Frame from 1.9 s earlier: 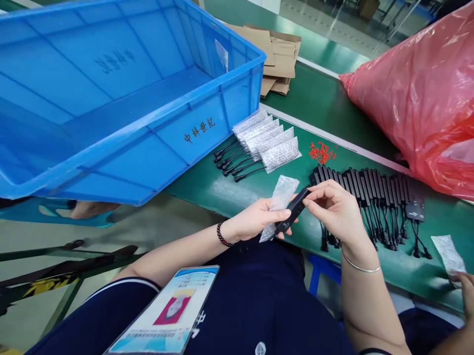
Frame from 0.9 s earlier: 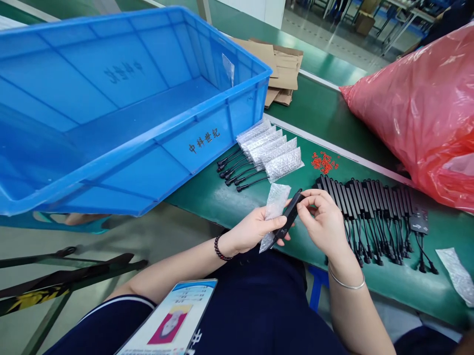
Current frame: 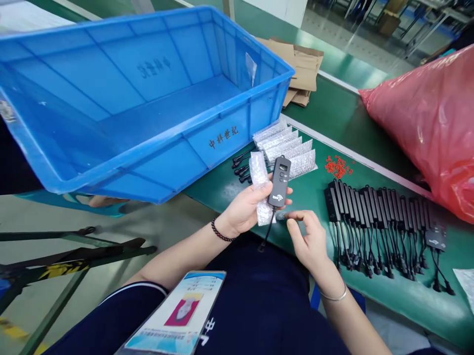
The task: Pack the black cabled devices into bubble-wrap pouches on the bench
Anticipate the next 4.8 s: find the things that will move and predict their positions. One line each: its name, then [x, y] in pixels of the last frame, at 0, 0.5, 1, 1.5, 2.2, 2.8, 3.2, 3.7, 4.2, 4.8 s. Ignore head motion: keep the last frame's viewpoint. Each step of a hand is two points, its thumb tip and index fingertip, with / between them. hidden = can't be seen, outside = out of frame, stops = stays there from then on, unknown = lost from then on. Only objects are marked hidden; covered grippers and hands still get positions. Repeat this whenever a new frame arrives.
black cabled device: [280, 181] [358, 194] [367, 180] [399, 190] [341, 208] [331, 204] [309, 192] [316, 173] [309, 164] [309, 169]
bubble-wrap pouch: [261, 183] [295, 188] [318, 236] [325, 192] [302, 164] [318, 181] [308, 192] [317, 173] [309, 165] [310, 169]
black cabled device: hidden hidden hidden hidden hidden hidden [339, 206] [339, 206] [344, 201] [332, 192]
left hand: [278, 183]/[283, 175] [318, 204]/[307, 200] [322, 228]/[309, 229] [322, 225]/[313, 178] [310, 165]/[307, 166] [328, 208]/[326, 200] [321, 217]/[315, 211] [304, 175]/[307, 173] [313, 186]/[315, 188] [340, 202]/[332, 174]
right hand: [287, 221]/[285, 220] [338, 217]/[324, 215] [354, 215]/[351, 213] [356, 224]/[355, 219] [343, 246]/[328, 240] [337, 236]/[320, 235] [322, 236]/[312, 243] [338, 229]/[342, 231] [349, 228]/[347, 232] [320, 223]/[316, 227]

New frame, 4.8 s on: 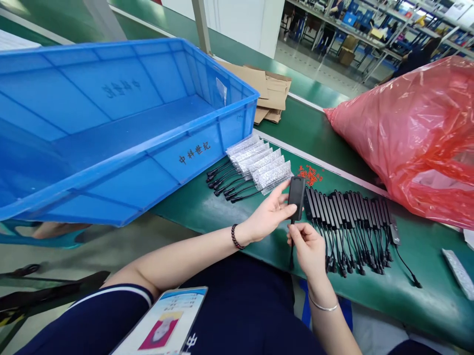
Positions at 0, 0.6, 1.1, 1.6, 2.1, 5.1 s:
black cabled device: [295, 198] [286, 216] [281, 221] [280, 221] [279, 218] [228, 168]
left hand: [300, 206]/[297, 182] [282, 215]/[295, 204] [278, 221]/[292, 207] [277, 220]/[289, 206] [274, 218]/[286, 205] [225, 171]/[236, 160]
right hand: [289, 228]/[287, 233] [300, 211]/[300, 210] [295, 214]/[295, 215] [292, 214]/[292, 215] [291, 213]/[291, 213] outside

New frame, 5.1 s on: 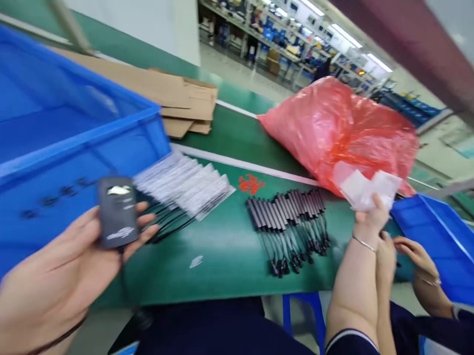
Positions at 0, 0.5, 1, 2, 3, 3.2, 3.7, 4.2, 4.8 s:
black cabled device: [118, 211] [110, 233] [134, 220] [217, 191] [214, 219] [199, 214] [221, 201] [218, 201] [212, 205]
bubble-wrap pouch: hidden hidden [232, 148] [112, 193] [195, 225] [186, 222] [218, 203] [214, 203] [196, 213]
bunch of bubble-wrap pouches: [367, 187] [240, 136] [225, 155] stops
black cabled device: hidden hidden hidden hidden hidden hidden [255, 215] [256, 207] [218, 214]
left hand: [105, 219]/[125, 199] [74, 246]/[101, 218] [110, 228]/[134, 212] [137, 218]/[135, 203] [203, 239]/[194, 220] [204, 241]/[193, 221] [205, 211]/[215, 200] [217, 213]/[226, 202] [216, 225]/[214, 200]
right hand: [368, 196]/[378, 186] [248, 136]/[249, 133] [239, 140]/[241, 142] [218, 232]/[216, 239] [221, 252]/[220, 262] [215, 259]/[212, 266] [259, 238]/[265, 238] [261, 231]/[262, 234] [223, 253]/[225, 255]

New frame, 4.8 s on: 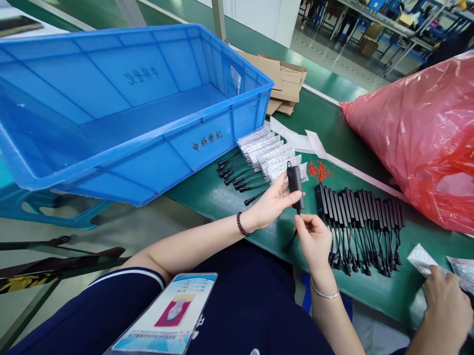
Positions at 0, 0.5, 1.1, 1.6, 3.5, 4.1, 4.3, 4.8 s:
black cabled device: [295, 186] [293, 206] [292, 207] [284, 199] [420, 214] [315, 199] [310, 205] [308, 182]
bubble-wrap pouch: hidden hidden hidden hidden [358, 180] [288, 159] [297, 161] [306, 179]
left hand: [302, 193]/[299, 173] [297, 220]/[303, 192] [287, 221]/[298, 194] [280, 216]/[287, 190] [332, 210]/[330, 191] [303, 165]/[300, 168] [307, 168]/[304, 169] [312, 198]/[307, 190]
right hand: [294, 220]/[294, 223] [303, 206]/[302, 204] [298, 207]/[299, 209] [292, 203]/[292, 204] [352, 208]/[356, 209] [307, 224]/[296, 230] [304, 229]/[296, 240] [312, 221]/[303, 227]

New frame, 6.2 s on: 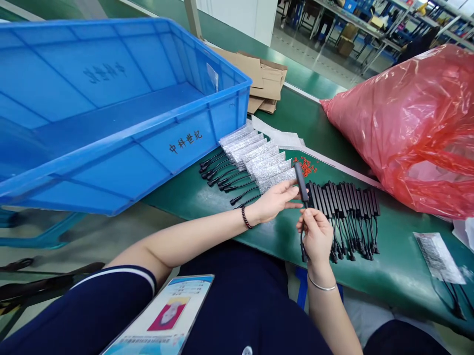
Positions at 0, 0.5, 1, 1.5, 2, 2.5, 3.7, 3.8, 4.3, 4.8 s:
black cabled device: [301, 182] [301, 185] [286, 200] [286, 209] [282, 208] [280, 208] [273, 202] [270, 199] [259, 175] [343, 189]
left hand: [302, 190]/[306, 186] [296, 199]/[291, 183] [291, 209]/[295, 192] [281, 225]/[295, 200] [279, 224]/[292, 203] [275, 224]/[289, 202] [268, 217]/[276, 194] [264, 214]/[271, 191] [262, 186]/[262, 165] [272, 129]/[272, 120]
right hand: [307, 210]/[302, 213] [292, 213]/[289, 216] [300, 206]/[299, 201] [294, 207]/[294, 208] [291, 206]/[290, 207] [288, 206]/[287, 207] [285, 201]/[289, 201] [285, 200]/[295, 199] [257, 216]/[256, 214] [326, 209]/[316, 213]

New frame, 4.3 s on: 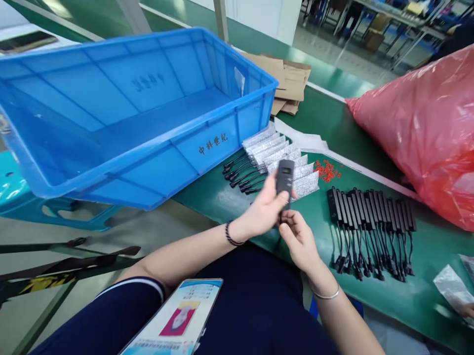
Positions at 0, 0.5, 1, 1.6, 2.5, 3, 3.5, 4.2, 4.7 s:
black cabled device: [284, 181] [378, 203] [349, 189] [321, 192] [311, 197] [307, 196] [307, 189] [298, 179] [298, 179]
bubble-wrap pouch: hidden hidden [303, 111] [305, 154] [311, 197] [307, 196] [307, 189] [298, 179] [298, 179]
black cabled device: hidden hidden hidden hidden [339, 209] [339, 209] [348, 205] [334, 197] [312, 200]
left hand: [288, 193]/[288, 171] [295, 133]/[296, 123] [305, 119]/[303, 119] [325, 174]/[320, 170] [322, 224]/[310, 228] [297, 196]/[302, 193] [310, 214]/[314, 220] [335, 208]/[333, 194] [325, 210]/[320, 190]
right hand: [281, 224]/[279, 221] [358, 224]/[344, 225] [339, 216]/[323, 216] [322, 221]/[308, 225] [316, 238]/[307, 245] [336, 230]/[341, 231] [350, 227]/[348, 234] [327, 223]/[317, 228] [310, 234]/[308, 238]

